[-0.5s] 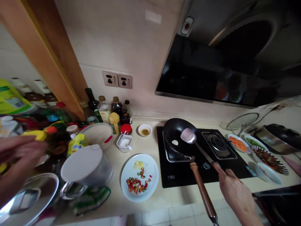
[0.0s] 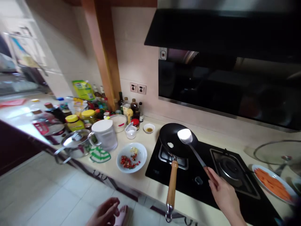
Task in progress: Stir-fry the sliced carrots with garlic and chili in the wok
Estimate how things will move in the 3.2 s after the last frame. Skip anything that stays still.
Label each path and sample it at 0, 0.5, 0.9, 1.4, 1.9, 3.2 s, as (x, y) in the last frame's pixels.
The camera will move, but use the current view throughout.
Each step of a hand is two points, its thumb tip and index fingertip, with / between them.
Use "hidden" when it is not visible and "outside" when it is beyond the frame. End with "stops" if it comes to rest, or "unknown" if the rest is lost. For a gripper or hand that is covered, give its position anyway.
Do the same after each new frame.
metal spatula with wooden handle: (198, 157) (197, 161) (195, 166) (190, 164) (189, 160) (186, 159)
right hand: (211, 179)/(208, 168) (208, 181)/(203, 175) (206, 181)/(204, 173) (201, 177)/(200, 171) (197, 174)/(197, 168) (194, 172)/(195, 166)

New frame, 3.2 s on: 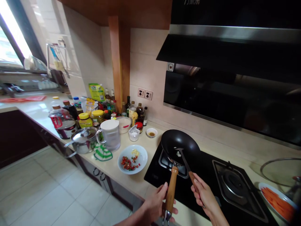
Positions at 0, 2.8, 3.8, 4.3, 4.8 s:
white plate of chopped chili and garlic: (133, 159) (156, 150) (163, 150) stops
metal spatula with wooden handle: (187, 166) hidden (193, 173) (191, 172) (193, 173)
left hand: (165, 180)/(170, 190) (148, 156)/(148, 150) (156, 152)/(156, 148) (157, 151)/(157, 147) (157, 150)/(158, 147)

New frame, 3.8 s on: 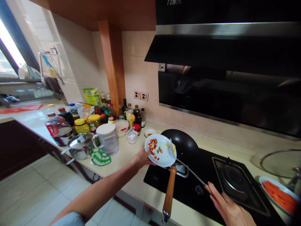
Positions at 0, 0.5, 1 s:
right hand: (217, 202)/(210, 182) (207, 194)/(202, 177) (212, 194)/(206, 177)

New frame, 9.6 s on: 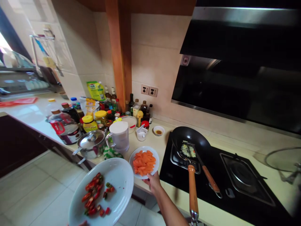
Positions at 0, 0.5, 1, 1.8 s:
white plate of chopped chili and garlic: hidden (134, 170) (173, 139) (187, 134)
metal spatula with wooden handle: (202, 164) (202, 164) (206, 162) (216, 163)

